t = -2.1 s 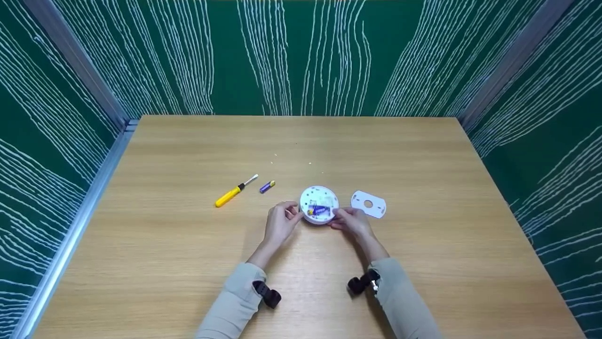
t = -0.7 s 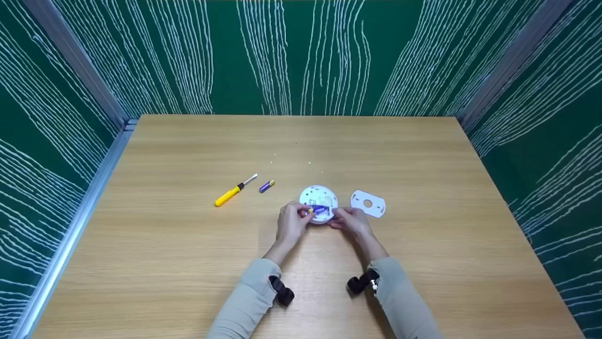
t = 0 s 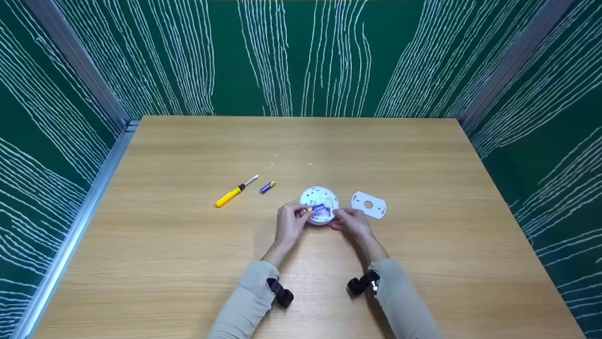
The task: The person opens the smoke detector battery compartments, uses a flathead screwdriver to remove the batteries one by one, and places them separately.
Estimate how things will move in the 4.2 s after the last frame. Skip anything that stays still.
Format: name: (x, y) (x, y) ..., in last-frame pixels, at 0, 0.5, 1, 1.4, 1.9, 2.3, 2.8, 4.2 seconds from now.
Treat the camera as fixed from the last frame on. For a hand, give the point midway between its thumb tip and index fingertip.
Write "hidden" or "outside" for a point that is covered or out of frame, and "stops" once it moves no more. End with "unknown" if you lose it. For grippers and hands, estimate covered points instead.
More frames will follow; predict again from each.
purple and gold battery: (315, 208) (304, 203) (288, 197) (278, 196) stops
left hand: (324, 208) (312, 204) (296, 198) (288, 196) (284, 194) (284, 194) (284, 195) (300, 202)
right hand: (346, 210) (346, 210) (346, 210) (345, 210) (345, 210) (346, 210) (346, 210) (373, 212)

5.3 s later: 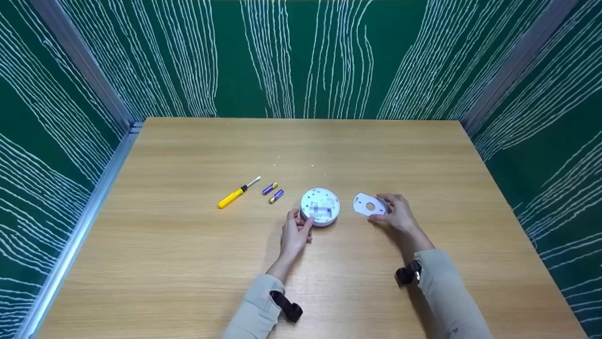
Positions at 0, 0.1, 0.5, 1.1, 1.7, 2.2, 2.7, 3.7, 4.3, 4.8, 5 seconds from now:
white oval mounting plate: (370, 205) (370, 205) (369, 206) (370, 207) (372, 209) (370, 212) (365, 214) (348, 212) (335, 203) (326, 199) (324, 200)
left hand: (317, 211) (318, 211) (320, 212) (321, 211) (319, 210) (317, 207) (315, 202) (315, 193) (314, 198) stops
right hand: (386, 205) (384, 205) (382, 205) (383, 206) (385, 209) (384, 212) (379, 214) (362, 212) (350, 203) (339, 199) (337, 200)

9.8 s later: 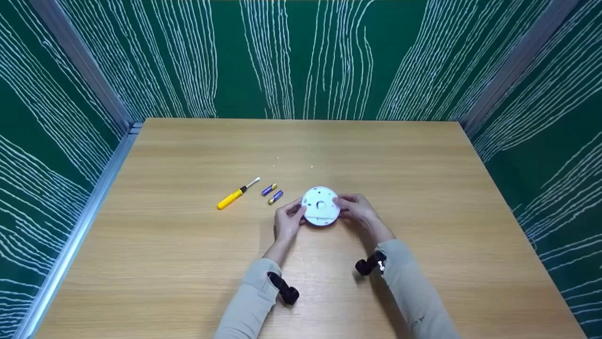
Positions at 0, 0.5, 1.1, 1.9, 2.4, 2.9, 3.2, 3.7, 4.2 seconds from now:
left hand: (316, 201) (318, 198) (318, 198) (321, 200) (324, 206) (325, 213) (325, 214) (325, 209) (325, 208)
right hand: (346, 197) (350, 196) (349, 196) (350, 204) (351, 208) (352, 213) (350, 214) (348, 211) (347, 209)

